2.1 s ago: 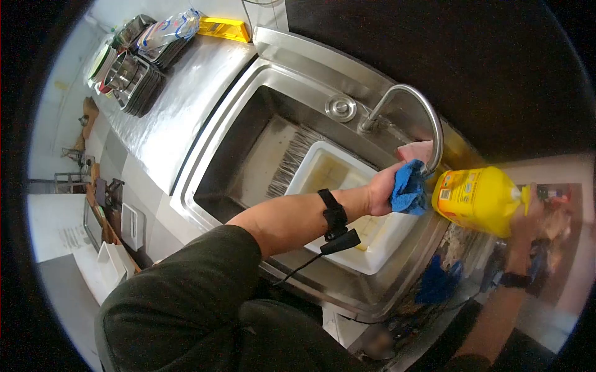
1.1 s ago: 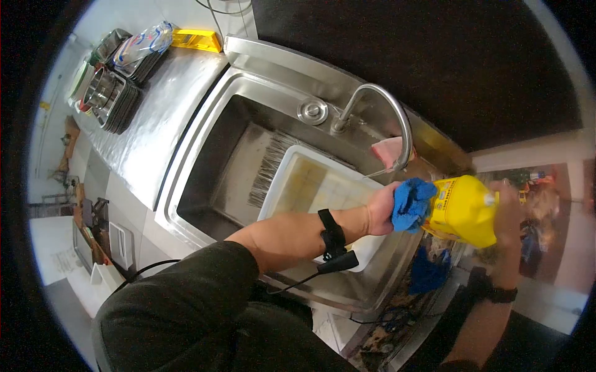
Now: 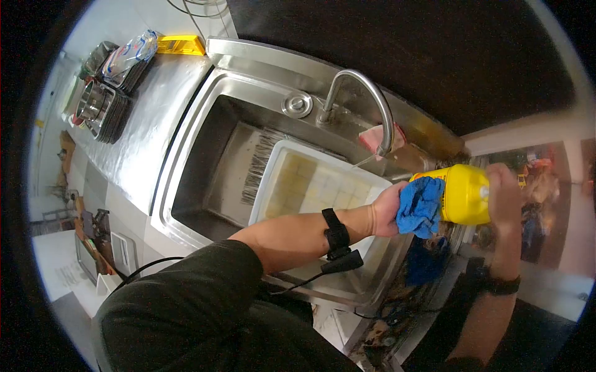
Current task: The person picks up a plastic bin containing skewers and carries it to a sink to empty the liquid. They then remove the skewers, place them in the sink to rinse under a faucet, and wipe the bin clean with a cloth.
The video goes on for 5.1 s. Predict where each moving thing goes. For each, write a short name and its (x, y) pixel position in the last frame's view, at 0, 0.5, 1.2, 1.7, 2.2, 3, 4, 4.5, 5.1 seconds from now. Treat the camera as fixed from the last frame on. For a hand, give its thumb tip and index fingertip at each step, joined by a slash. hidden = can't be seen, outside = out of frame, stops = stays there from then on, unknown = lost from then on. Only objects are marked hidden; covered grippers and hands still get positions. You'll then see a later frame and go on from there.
blue cleaning cloth: (421, 206) (422, 208) (371, 193) (348, 190) (347, 193) (331, 184) (317, 181) (322, 188) (324, 184)
curved steel faucet spout: (369, 85) (369, 85) (369, 85) (369, 85) (369, 85) (348, 82) (361, 82) stops
left hand: (421, 184)/(442, 192) (424, 185)/(444, 195) (372, 170)/(395, 175) (350, 167)/(368, 174) (347, 170)/(369, 178) (332, 159)/(354, 170) (316, 183)/(322, 187) stops
right hand: (496, 169)/(491, 172) (483, 174)/(480, 170) (507, 187)/(513, 177) (517, 180)/(522, 177) (430, 185)/(429, 178) (358, 148)/(345, 145) (321, 181)/(321, 169) (329, 183)/(326, 175) (323, 184)/(323, 176)

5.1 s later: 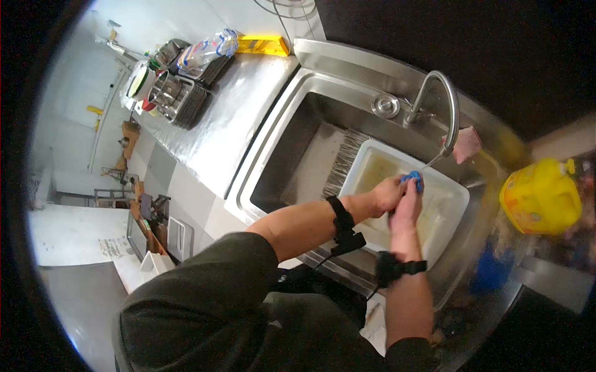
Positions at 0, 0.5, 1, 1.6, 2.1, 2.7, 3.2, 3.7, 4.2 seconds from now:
blue cleaning cloth: (413, 180) (408, 172) (427, 154) (412, 164) (422, 158) (429, 160) (417, 149) (421, 161) (422, 164)
left hand: (408, 178)/(410, 180) (399, 150)/(404, 160) (434, 159)/(434, 154) (417, 136)/(420, 147) (429, 159)/(424, 144) (421, 164)/(425, 150) (402, 158)/(404, 157) (418, 160)/(420, 158) (423, 168)/(422, 163)
right hand: (412, 180)/(411, 174) (420, 173)/(417, 162) (433, 164)/(421, 156) (416, 165)/(421, 158) (434, 155)/(433, 150) (439, 154)/(431, 148) (443, 142)/(435, 137) (421, 161)/(417, 156) (431, 159)/(428, 156)

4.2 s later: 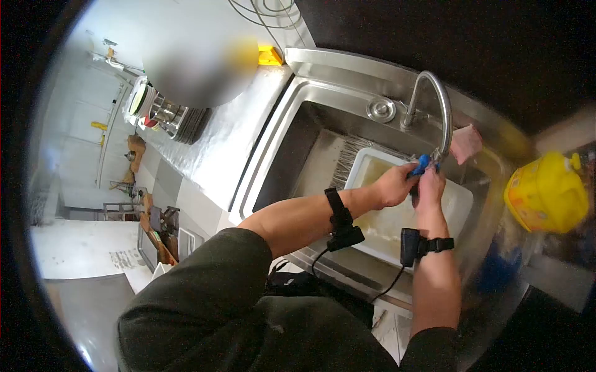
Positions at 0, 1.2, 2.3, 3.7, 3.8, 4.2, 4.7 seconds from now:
blue cleaning cloth: (420, 167) (412, 159) (415, 170) (419, 171) (419, 173) (419, 163) (411, 163)
left hand: (419, 173)/(419, 167) (412, 153)/(411, 153) (412, 159)/(416, 157) (418, 153)/(422, 153) (422, 169)/(424, 166) (422, 164)/(425, 161) (409, 145)/(415, 152)
right hand: (429, 161)/(427, 158) (433, 147)/(433, 141) (439, 151)/(435, 146) (416, 169)/(416, 159) (429, 162)/(420, 159) (431, 152)/(422, 150) (428, 146)/(420, 140)

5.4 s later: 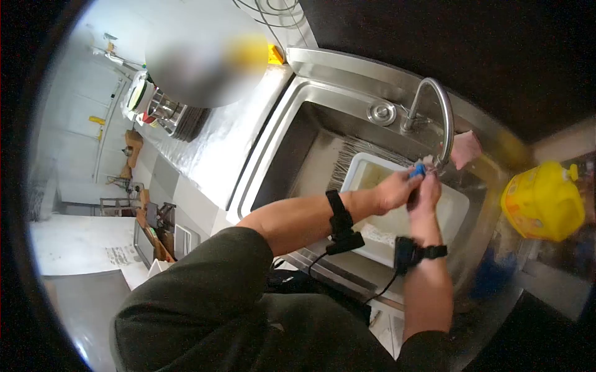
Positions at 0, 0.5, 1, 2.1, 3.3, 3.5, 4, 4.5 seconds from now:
blue cleaning cloth: (417, 172) (414, 177) (414, 165) (405, 171) (400, 170) (403, 188) (417, 184) (414, 167)
left hand: (420, 172)/(423, 176) (431, 146)/(432, 154) (407, 161)/(399, 155) (411, 161)/(412, 156) (400, 142)/(405, 149) (411, 160)/(413, 171) (423, 159)/(424, 161) (418, 171)/(417, 157)
right hand: (428, 166)/(422, 163) (431, 182)/(425, 172) (444, 159)/(442, 153) (408, 179)/(412, 165) (418, 179)/(416, 165) (419, 175)/(417, 165) (429, 177)/(421, 168) (437, 172)/(429, 167)

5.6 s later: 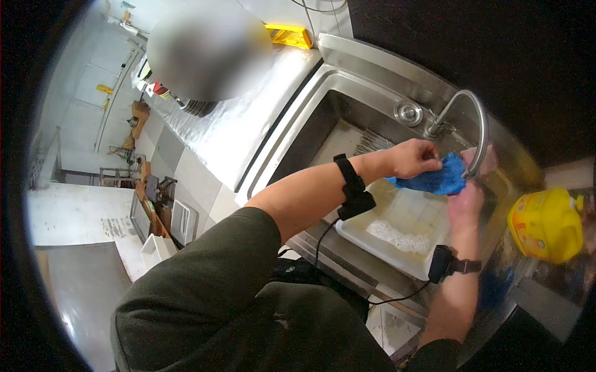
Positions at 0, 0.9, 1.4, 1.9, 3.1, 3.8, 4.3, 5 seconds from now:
blue cleaning cloth: (438, 177) (434, 175) (435, 174) (435, 166) (425, 177) (439, 179) (434, 181) hidden
left hand: (438, 167)/(433, 163) (431, 180)/(424, 162) (438, 163)/(439, 162) (439, 159)/(444, 166) (428, 155)/(432, 169) (443, 187)/(441, 183) (433, 171)/(439, 174) (440, 184)/(443, 184)
right hand: (457, 177)/(458, 171) (457, 158)/(455, 158) (450, 183)/(453, 175) (444, 177)/(441, 171) (439, 174)/(437, 169) (452, 172)/(443, 167) (445, 173)/(439, 167) (441, 187)/(428, 179)

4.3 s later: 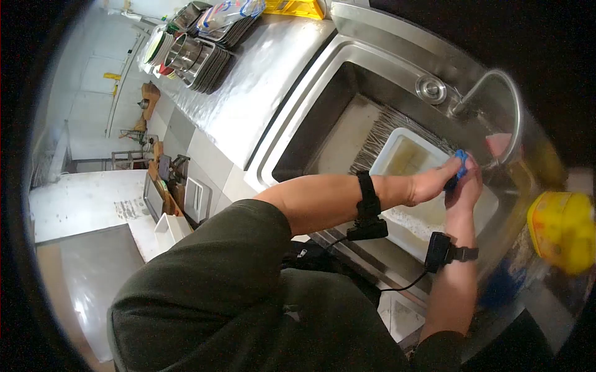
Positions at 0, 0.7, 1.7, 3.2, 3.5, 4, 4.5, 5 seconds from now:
blue cleaning cloth: (458, 167) hidden hidden (438, 257) (446, 275) (470, 288) (467, 268) (456, 262)
white plastic bin: (424, 191) (424, 191) (424, 191) (410, 187) (412, 192) (413, 206) (409, 196) (396, 200)
left hand: (459, 158)/(464, 160) (465, 173)/(468, 172) (467, 172)/(466, 175) (366, 160)/(358, 163) (362, 146)/(355, 154) (365, 149)/(360, 155) (350, 144)/(347, 153) (343, 151)/(338, 160)
right hand: (471, 160)/(463, 152) (465, 175)/(452, 165) (473, 166)/(459, 157) (447, 244)/(444, 243) (456, 255)/(452, 253) (479, 267)/(473, 270) (480, 250)/(475, 258) (471, 243)/(464, 250)

